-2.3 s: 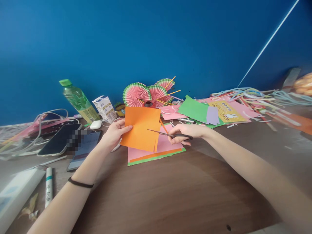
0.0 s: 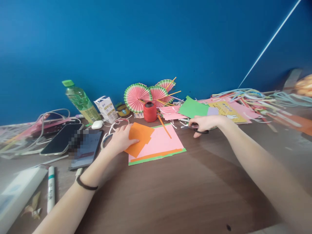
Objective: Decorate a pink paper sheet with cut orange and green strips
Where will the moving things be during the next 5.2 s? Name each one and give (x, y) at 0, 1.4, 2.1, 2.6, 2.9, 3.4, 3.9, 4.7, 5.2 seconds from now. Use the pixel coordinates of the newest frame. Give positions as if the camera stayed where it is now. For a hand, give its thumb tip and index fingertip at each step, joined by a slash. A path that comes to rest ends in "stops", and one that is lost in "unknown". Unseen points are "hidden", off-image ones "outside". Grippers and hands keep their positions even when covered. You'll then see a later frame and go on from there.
orange paper sheet: (139, 138) (115, 118) stops
pink sheet with green and orange borders: (157, 143) (153, 142) (154, 137) stops
long orange paper strip: (165, 127) (165, 127) (165, 129) (166, 130) (168, 133) (171, 131) (168, 132) (170, 136) (165, 154)
short orange paper strip: hidden hidden hidden (158, 151) (144, 167) (143, 168) (143, 163) (144, 160) (142, 160)
left hand: (136, 138)/(132, 125) (112, 126)/(111, 121) (155, 147)/(155, 135) (153, 150)/(150, 134) (140, 161)/(145, 135) (140, 161)/(145, 135) (138, 157)/(145, 136) (137, 157)/(146, 136) (140, 154)/(145, 136)
right hand: (194, 137)/(190, 129) (172, 148)/(163, 135) (170, 137)/(166, 137) (167, 139)/(163, 129) (170, 144)/(163, 129) (172, 135)/(179, 133) (176, 134)/(178, 136) (187, 140)/(188, 138) (187, 158)/(188, 153)

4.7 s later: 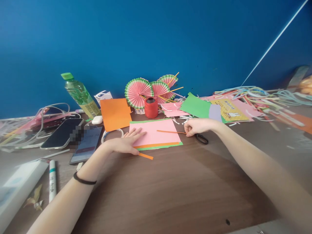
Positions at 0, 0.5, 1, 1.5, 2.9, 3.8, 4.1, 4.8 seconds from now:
long orange paper strip: (172, 132) (167, 149) (164, 154) (167, 153) stops
short orange paper strip: (145, 156) (142, 155) (142, 156) (143, 157) (140, 154) hidden hidden (138, 155)
left hand: (137, 153)/(147, 132) (140, 149)/(146, 132) (142, 156)/(150, 134) (144, 157)/(148, 134) (146, 154)/(149, 134) stops
right hand: (188, 137)/(189, 135) (187, 155)/(189, 149) (182, 156)/(184, 151) (176, 151)/(185, 147) (168, 150)/(175, 145) stops

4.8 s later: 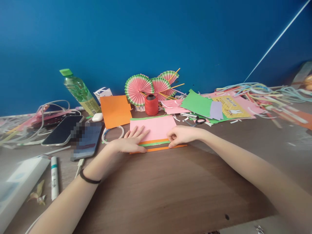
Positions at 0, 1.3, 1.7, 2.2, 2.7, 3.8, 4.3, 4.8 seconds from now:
white tape roll: (113, 134) hidden (111, 120) (143, 119) (150, 123) (148, 126) (133, 127) (127, 133)
right hand: (169, 148)/(176, 144) (167, 137)/(175, 139) (167, 135)/(174, 138) (167, 119)/(161, 117) (162, 129)/(153, 120) (162, 128)/(166, 130) (160, 132)/(162, 133) (161, 132)/(163, 133)

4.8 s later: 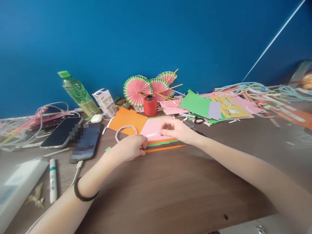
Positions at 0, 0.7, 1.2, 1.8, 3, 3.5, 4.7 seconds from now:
short orange paper strip: (137, 156) (138, 160) (137, 160) (155, 149) (156, 138) (157, 140) (157, 141)
white piece of tape: (153, 135) (153, 138) (153, 139) (154, 138) (157, 137) (157, 139) (157, 141)
left hand: (142, 152)/(143, 150) (140, 152)/(144, 153) (142, 153)/(144, 153) (155, 143)/(153, 140) (155, 139)/(153, 139) (155, 143)/(155, 142) (155, 142)/(157, 142)
right hand: (159, 133)/(162, 133) (159, 135)/(162, 136) (159, 137)/(162, 137) (159, 143)/(162, 135) (161, 132)/(165, 132) (161, 137)/(164, 136) (160, 139)/(165, 137)

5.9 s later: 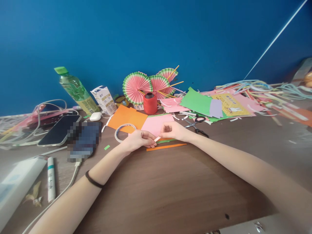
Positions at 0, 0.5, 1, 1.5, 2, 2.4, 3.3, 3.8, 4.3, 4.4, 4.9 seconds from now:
short orange paper strip: (157, 139) (157, 139) (156, 139) (157, 136) (146, 140) (139, 154) stops
white tape roll: (126, 133) (126, 133) (126, 133) (126, 133) (126, 133) (126, 133) (149, 122) (153, 128) stops
white piece of tape: (157, 138) (157, 138) (157, 138) (157, 135) (147, 139) (141, 153) stops
left hand: (155, 144)/(156, 141) (156, 144)/(156, 141) (157, 143)/(156, 140) (156, 141)/(155, 139) (141, 144)/(141, 145) (133, 155)/(132, 155) (148, 130)/(148, 127) (154, 139)/(157, 121) (152, 133)/(155, 123) (152, 134)/(156, 127) (151, 133)/(157, 136)
right hand: (159, 137)/(165, 135) (159, 136)/(165, 135) (158, 136)/(164, 131) (160, 132)/(165, 127) (161, 131)/(161, 129) (160, 141)/(159, 136) (161, 134)/(154, 118) (161, 133)/(154, 116) (160, 131)/(154, 122) (159, 131)/(155, 125) (160, 132)/(162, 135)

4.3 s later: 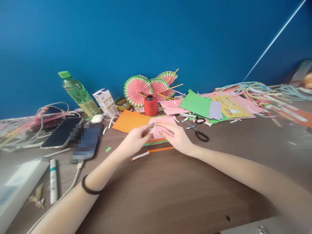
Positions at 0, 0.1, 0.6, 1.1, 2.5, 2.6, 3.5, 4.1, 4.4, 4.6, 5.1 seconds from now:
long orange paper strip: (165, 149) (165, 149) (165, 149) (156, 150) (159, 147) (158, 146) (162, 138) stops
white tape roll: (151, 129) (152, 129) (153, 130) (137, 133) (134, 135) stops
left hand: (153, 135)/(156, 125) (153, 136)/(157, 129) (152, 135)/(158, 138) (143, 138)/(140, 142) (153, 146)/(153, 148) (152, 144)/(152, 148) (158, 147)/(157, 146) stops
right hand: (161, 133)/(154, 124) (160, 133)/(155, 127) (161, 134)/(163, 137) (158, 151)/(155, 142) (163, 146)/(157, 145) (162, 147)/(157, 141) (157, 143)/(161, 145) stops

